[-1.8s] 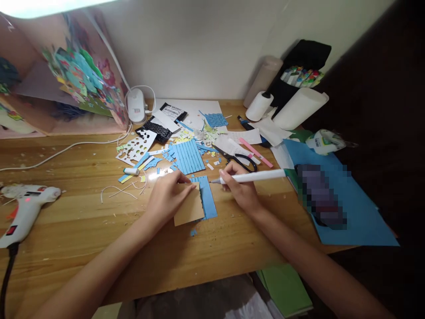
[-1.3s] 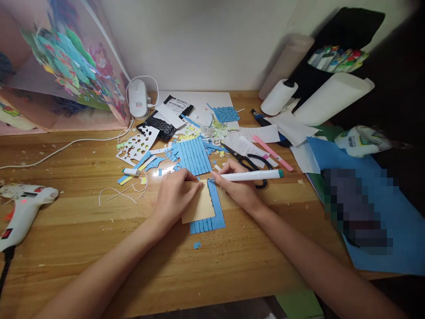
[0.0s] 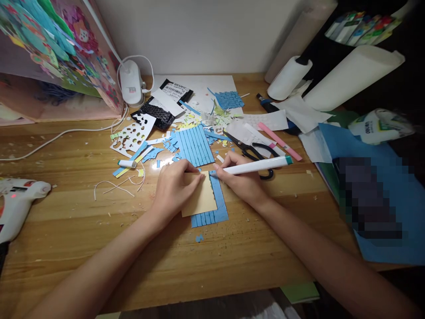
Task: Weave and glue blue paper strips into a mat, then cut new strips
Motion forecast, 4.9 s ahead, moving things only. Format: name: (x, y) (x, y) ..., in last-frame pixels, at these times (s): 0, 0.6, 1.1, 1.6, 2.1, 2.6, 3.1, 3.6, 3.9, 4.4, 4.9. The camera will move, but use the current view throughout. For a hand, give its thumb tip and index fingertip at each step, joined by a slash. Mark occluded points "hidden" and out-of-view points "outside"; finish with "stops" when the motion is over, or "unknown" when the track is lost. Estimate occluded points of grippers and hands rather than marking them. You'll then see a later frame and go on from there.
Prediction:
white marker with green end: (254, 167) (252, 166) (253, 167) (253, 168) (253, 169) (250, 171) (262, 172) (278, 190) (267, 190) stops
pale yellow card: (200, 196) (200, 196) (200, 195) (200, 195) (201, 195) (201, 195) (201, 195) (202, 222) stops
left hand: (200, 175)/(197, 176) (200, 174)/(197, 176) (201, 175)/(197, 176) (201, 175)/(197, 176) (201, 175)/(197, 176) (201, 175)/(198, 175) (202, 174)/(197, 176) (204, 195)/(199, 193) (206, 196)/(200, 194) stops
right hand: (215, 166)/(228, 175) (214, 170)/(231, 178) (215, 175)/(231, 182) (215, 180)/(230, 185) (217, 180)/(233, 184) (216, 189)/(233, 194) (219, 184)/(235, 191) (227, 187)/(237, 192) (221, 187)/(235, 195) (220, 189)/(235, 196) (220, 192)/(236, 198)

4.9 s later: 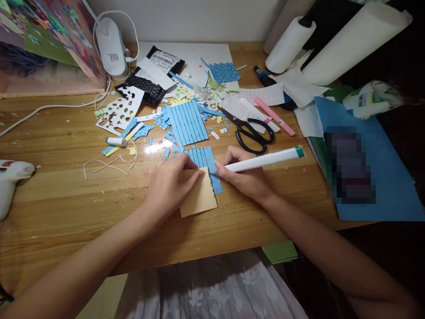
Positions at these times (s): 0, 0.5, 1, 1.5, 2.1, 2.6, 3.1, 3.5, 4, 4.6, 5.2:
white marker with green end: (260, 161) (258, 160) (256, 160) (254, 162) (252, 164) (273, 152) (251, 133) stops
pale yellow card: (198, 194) (198, 194) (198, 193) (198, 193) (198, 194) (195, 188) (195, 170) stops
left hand: (200, 171)/(194, 172) (201, 172)/(195, 173) (200, 172)/(195, 173) (199, 172)/(194, 173) (200, 172)/(194, 173) (196, 163)/(191, 166) (197, 149)/(192, 152) (198, 149)/(193, 151) stops
right hand: (213, 165)/(229, 171) (214, 168)/(230, 174) (214, 173)/(230, 177) (214, 179)/(230, 183) (215, 181)/(230, 184) (225, 157)/(237, 167) (214, 133)/(225, 142) (213, 134)/(223, 144) (213, 134)/(224, 144) (214, 137)/(226, 146) (214, 143)/(228, 149)

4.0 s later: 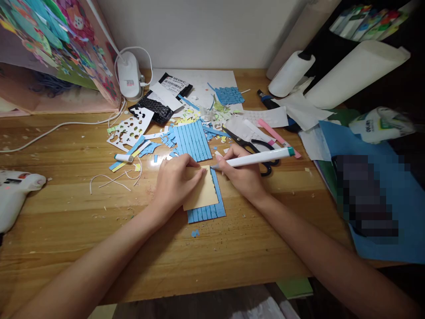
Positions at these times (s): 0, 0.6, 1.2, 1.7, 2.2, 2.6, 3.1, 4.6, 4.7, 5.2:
white marker with green end: (256, 159) (256, 156) (255, 155) (253, 155) (252, 156) (251, 158) (245, 163) (267, 184) stops
pale yellow card: (201, 190) (201, 189) (201, 189) (200, 189) (201, 190) (201, 189) (201, 189) (205, 219) stops
left hand: (202, 169)/(197, 170) (202, 169)/(198, 171) (204, 169)/(199, 171) (204, 169)/(198, 171) (203, 169)/(198, 170) (204, 169)/(198, 171) (204, 169)/(199, 171) (205, 191)/(202, 194) stops
right hand: (217, 156)/(228, 165) (218, 158)/(230, 168) (218, 163)/(232, 171) (218, 168)/(234, 174) (219, 171)/(234, 176) (218, 175)/(233, 180) (217, 185)/(233, 190) (225, 182)/(236, 189) stops

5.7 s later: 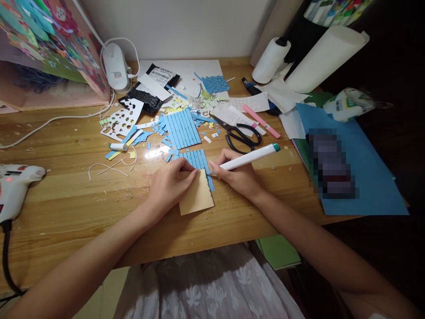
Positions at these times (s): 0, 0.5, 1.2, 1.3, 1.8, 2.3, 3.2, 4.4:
white marker with green end: (246, 159) (243, 158) (243, 156) (245, 157) (271, 149) (256, 153) (281, 144) (286, 152)
pale yellow card: (196, 193) (196, 194) (196, 194) (196, 193) (116, 162) (103, 157) hidden (27, 110)
white marker cap: (118, 146) (118, 146) (118, 146) (118, 146) hidden hidden (143, 160) hidden
left hand: (197, 171)/(192, 175) (196, 171)/(193, 175) (197, 172)/(193, 176) (197, 172)/(193, 176) (128, 139)/(122, 142) (110, 133)/(116, 137) (146, 164)/(148, 158) (31, 112)/(53, 119)
right hand: (209, 165)/(223, 171) (210, 170)/(227, 176) (210, 169)/(225, 175) (210, 166)/(224, 173) (226, 143)/(235, 143) (232, 138)/(238, 130) (265, 126)/(260, 125) (263, 132)/(259, 130)

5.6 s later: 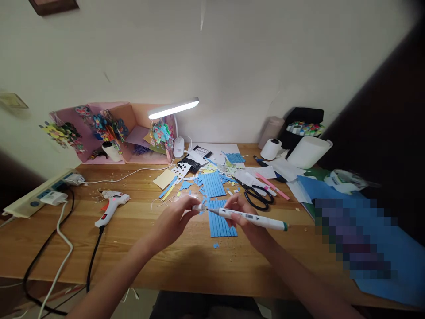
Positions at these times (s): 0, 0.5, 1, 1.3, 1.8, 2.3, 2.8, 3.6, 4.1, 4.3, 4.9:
white marker with green end: (252, 218) (276, 274) (262, 234) (285, 198) stops
blue lined paper square: (222, 222) (222, 222) (222, 222) (223, 216) (223, 216) (210, 191) (201, 188) (205, 201) (204, 187) (194, 181) (195, 181)
white marker cap: (197, 207) (220, 260) (242, 206) hidden hidden hidden hidden hidden hidden hidden hidden
black scissors: (251, 191) (251, 191) (251, 191) (251, 191) (251, 191) (250, 189) (249, 185) (229, 199) (229, 197) (220, 205) (216, 214)
left hand: (198, 210)/(201, 209) (221, 265)/(227, 261) (223, 220)/(219, 210) (221, 219)/(209, 197) (224, 221)/(212, 201) (213, 194)/(212, 200) (203, 189)/(202, 195) (192, 184)/(199, 193) (209, 198)/(207, 208) (200, 190)/(200, 201) (201, 192)/(199, 204)
right hand: (228, 212)/(228, 209) (259, 263)/(236, 253) (250, 214)/(245, 214) (293, 194)/(278, 187) (264, 192)/(263, 185) (258, 199)/(258, 194) (236, 190)/(238, 195) (215, 211)/(225, 211) (224, 195)/(221, 206) (231, 200)/(212, 216) (226, 216)/(209, 230)

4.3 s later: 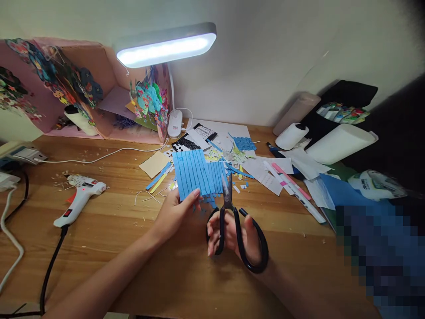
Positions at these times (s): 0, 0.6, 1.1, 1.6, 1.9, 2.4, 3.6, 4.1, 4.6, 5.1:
blue lined paper square: (192, 175) (194, 176) (194, 177) (194, 177) (194, 177) (193, 177) (194, 184) (196, 189) (202, 192) (203, 193)
black scissors: (229, 217) (220, 229) (219, 230) (219, 231) (219, 230) (220, 229) (223, 234) (224, 231) (230, 228) (230, 227)
left hand: (200, 191)/(198, 204) (201, 194)/(197, 209) (202, 194)/(199, 208) (202, 195)/(198, 210) (201, 195)/(198, 211) (202, 194)/(198, 209) (195, 194)/(193, 216) (199, 199)/(194, 215) (204, 202)/(197, 220) (204, 204)/(199, 223)
right hand: (247, 214)/(213, 225) (236, 236)/(209, 243) (236, 238)/(210, 245) (234, 238)/(209, 244) (235, 238)/(210, 245) (230, 237)/(212, 247) (234, 244)/(213, 256) (239, 246)/(212, 252) (246, 243)/(220, 259) (244, 241)/(223, 256)

